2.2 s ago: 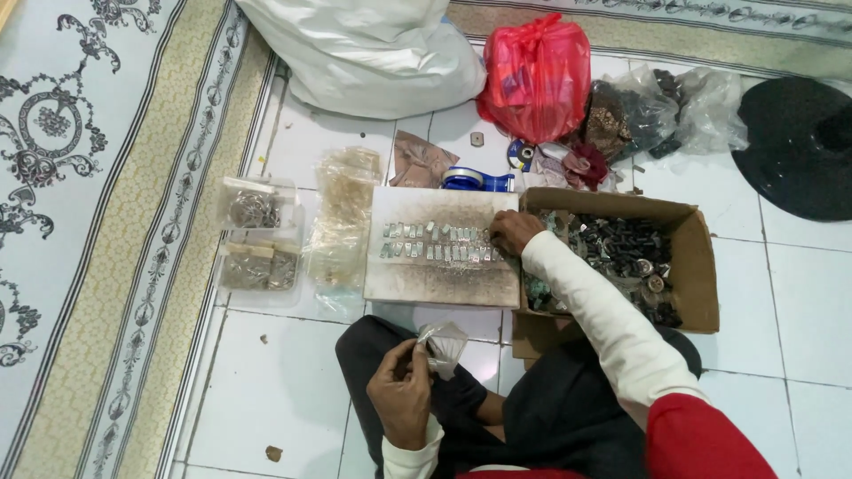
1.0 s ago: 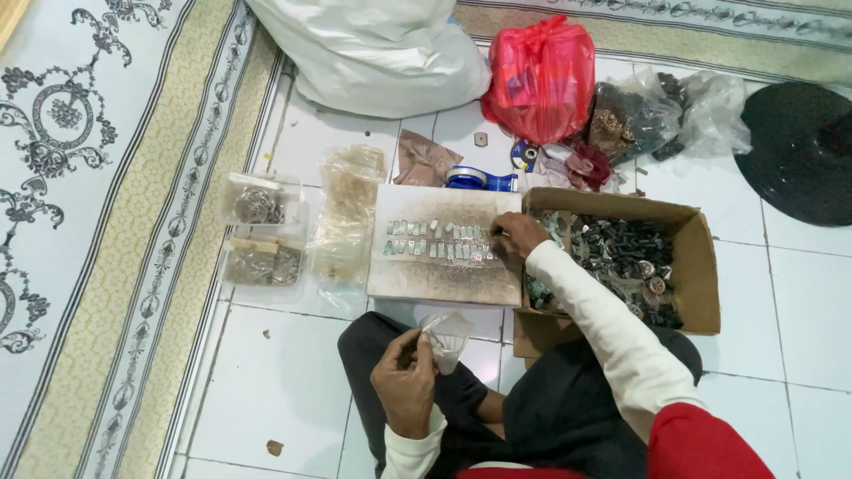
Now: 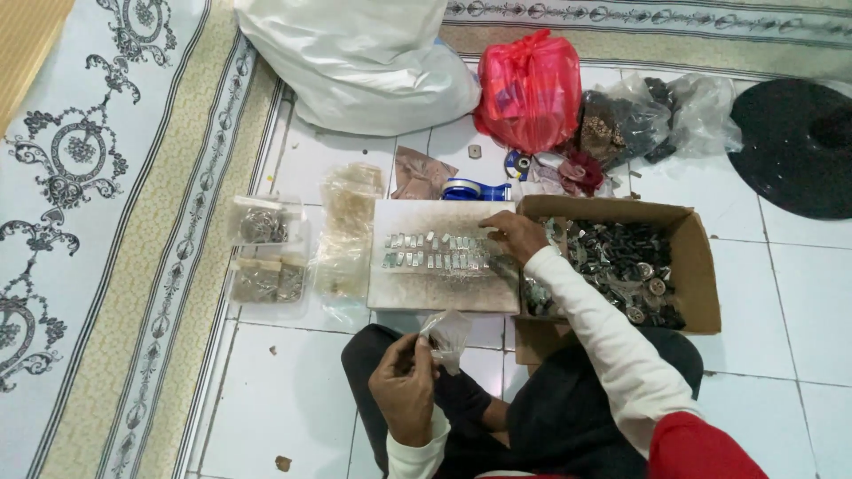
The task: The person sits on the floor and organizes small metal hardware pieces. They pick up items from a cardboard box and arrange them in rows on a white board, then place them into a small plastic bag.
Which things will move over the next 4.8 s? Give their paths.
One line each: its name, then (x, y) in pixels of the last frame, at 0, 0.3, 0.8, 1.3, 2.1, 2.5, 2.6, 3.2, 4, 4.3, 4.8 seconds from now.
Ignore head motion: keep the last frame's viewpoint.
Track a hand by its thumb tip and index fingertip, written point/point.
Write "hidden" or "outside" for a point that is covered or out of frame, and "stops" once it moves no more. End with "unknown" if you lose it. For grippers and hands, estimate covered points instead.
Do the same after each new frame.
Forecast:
small clear plastic bag: (447, 339) (438, 344) (440, 346) (439, 349) (447, 352) (442, 347) (439, 348) (435, 348) stops
left hand: (423, 339)/(423, 334) (415, 342)/(415, 337) (416, 344)/(415, 339) (412, 347)/(412, 341) (426, 339)/(427, 334) (420, 344)/(419, 337) (417, 345)/(418, 338) (413, 346)/(414, 340) stops
right hand: (486, 241)/(480, 225) (478, 250)/(451, 240) (483, 241)/(470, 235) (477, 247)/(477, 242) (446, 331)/(438, 323) (452, 277)/(448, 271) (450, 243)/(443, 232) (447, 250)/(440, 244) (473, 247)/(455, 243) (456, 246)/(449, 234) (465, 245)/(463, 242)

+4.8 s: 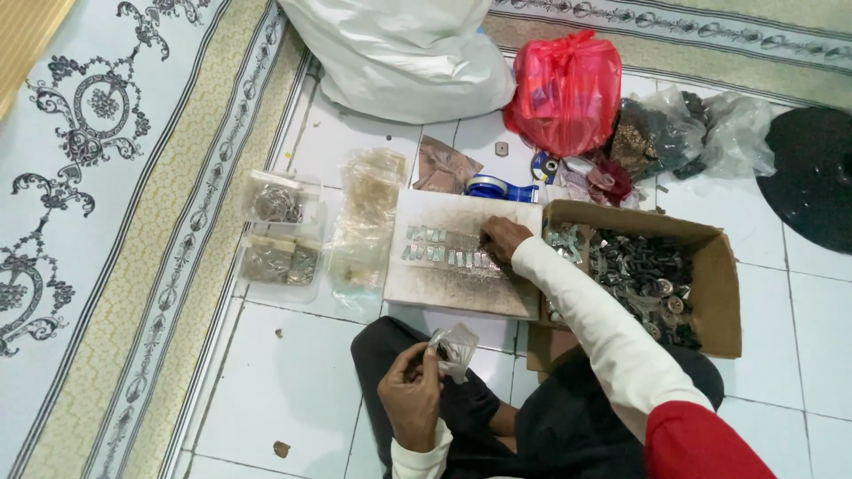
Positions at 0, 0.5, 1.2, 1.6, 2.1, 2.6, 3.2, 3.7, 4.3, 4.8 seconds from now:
right hand: (486, 245)/(484, 242) (490, 264)/(485, 257) (461, 330)/(461, 335) (443, 245)/(425, 237) (451, 243)/(443, 237) (456, 237)/(457, 233) (450, 238)/(448, 234) (451, 236)/(453, 229) (465, 342)/(468, 327) (452, 245)/(447, 235)

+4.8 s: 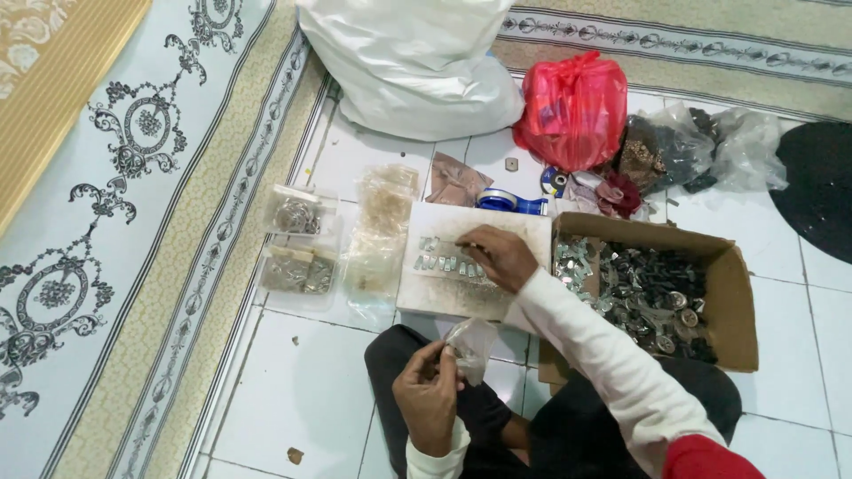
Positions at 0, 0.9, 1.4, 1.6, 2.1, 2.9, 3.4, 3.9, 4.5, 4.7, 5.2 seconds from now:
small clear plastic bag: (470, 349) (453, 351) (477, 357) (483, 364) (498, 356) (492, 365) (490, 362) (479, 368) (480, 367) (484, 366) (486, 362)
left hand: (449, 349)/(449, 342) (429, 351)/(432, 347) (459, 347)/(461, 341) (467, 351)/(467, 346) (478, 351)/(478, 344) (472, 358)/(472, 351) (470, 359)/(472, 355) (460, 361)/(461, 356) (462, 361)/(463, 356) (464, 361)/(465, 357) (467, 359)/(469, 353)
right hand: (463, 252)/(458, 242) (452, 250)/(450, 246) (481, 345)/(488, 340) (488, 350)/(482, 350) (521, 337)/(520, 328) (546, 276)/(532, 266) (533, 280)/(526, 265) (522, 278)/(525, 271) (521, 279)/(524, 274) (521, 279)/(526, 276) (508, 360)/(510, 348)

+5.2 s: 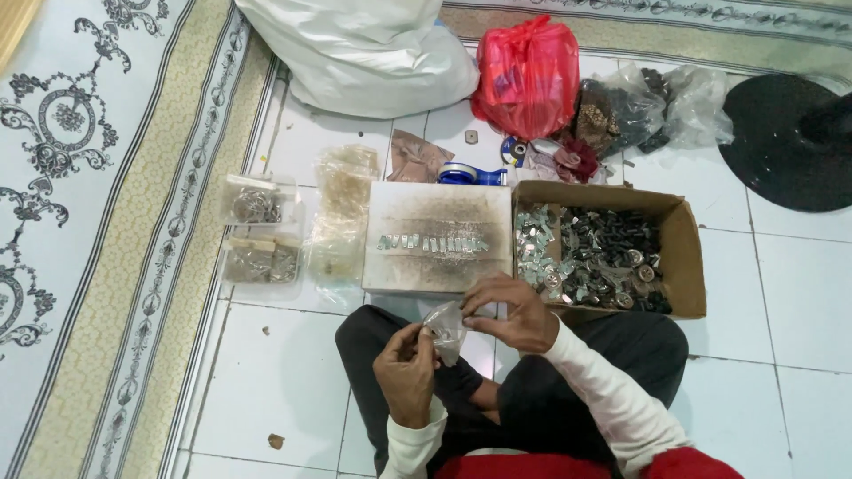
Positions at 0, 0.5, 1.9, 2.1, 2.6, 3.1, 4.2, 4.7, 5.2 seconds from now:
left hand: (426, 330)/(428, 324) (426, 332)/(427, 326) (412, 336)/(414, 332) (417, 334)/(418, 327) (421, 332)/(425, 329) (408, 338)/(411, 332) stops
right hand: (462, 327)/(463, 316) (485, 267)/(482, 255) (483, 245)/(483, 239) (473, 280)/(464, 275) (442, 335)/(431, 330) (455, 252)/(469, 243) (459, 252)/(461, 252) (442, 317)/(439, 311) (443, 308)/(440, 300)

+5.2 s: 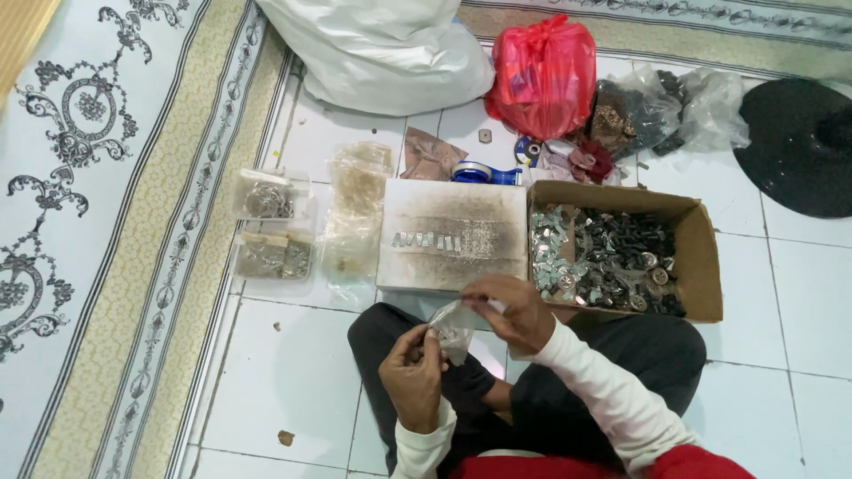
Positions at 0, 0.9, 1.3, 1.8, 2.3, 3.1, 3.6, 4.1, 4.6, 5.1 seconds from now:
small clear plastic bag: (451, 333) (445, 333) (442, 334) (448, 339) (433, 338) (424, 342) (426, 342) (438, 338) (440, 334) (431, 336)
left hand: (432, 330)/(435, 326) (421, 335)/(423, 331) (417, 334)/(420, 330) (430, 333)/(432, 328) (407, 339)/(410, 335) (399, 344)/(400, 340) (399, 345)/(402, 339) (419, 333)/(421, 329) (419, 334)/(420, 329) (405, 339)/(406, 334)
right hand: (464, 305)/(460, 297) (455, 245)/(461, 234) (456, 245)/(455, 240) (455, 335)/(451, 335) (439, 258)/(446, 258) (430, 244)/(432, 239) (440, 235)/(443, 233) (455, 326)/(440, 324) (435, 274)/(429, 264) (425, 242)/(405, 238)

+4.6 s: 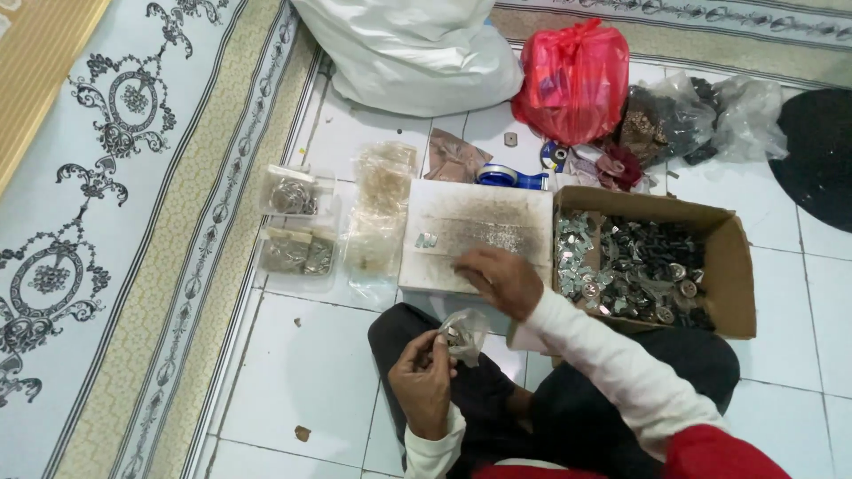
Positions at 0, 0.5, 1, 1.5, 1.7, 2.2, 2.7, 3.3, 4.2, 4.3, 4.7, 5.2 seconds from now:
small clear plastic bag: (463, 337) (453, 338) (455, 341) (461, 334) (470, 331) (493, 335) (517, 294) (544, 267) (502, 256) stops
bunch of small silver metal plates: (426, 241) (433, 245) (444, 243) (466, 240) (484, 302) hidden hidden hidden hidden hidden hidden hidden
left hand: (442, 335)/(443, 331) (427, 340)/(429, 335) (432, 341)/(433, 337) (439, 333)/(442, 328) (451, 328)/(453, 323) (477, 322)/(477, 317) (506, 285)/(500, 248) (532, 224)/(530, 219) (462, 281)/(461, 275) (470, 254)/(475, 239) (468, 268)/(480, 246) (463, 294)/(478, 273)
right hand: (459, 275)/(454, 266) (445, 244)/(425, 238) (448, 250)/(450, 240) (464, 249)/(474, 249) (487, 312)/(490, 304) (500, 319)/(494, 314) (536, 317)/(537, 325) (566, 234)/(575, 221) (525, 271)/(516, 253) (512, 254)/(506, 225) (519, 256)/(509, 227) (510, 298)/(503, 278)

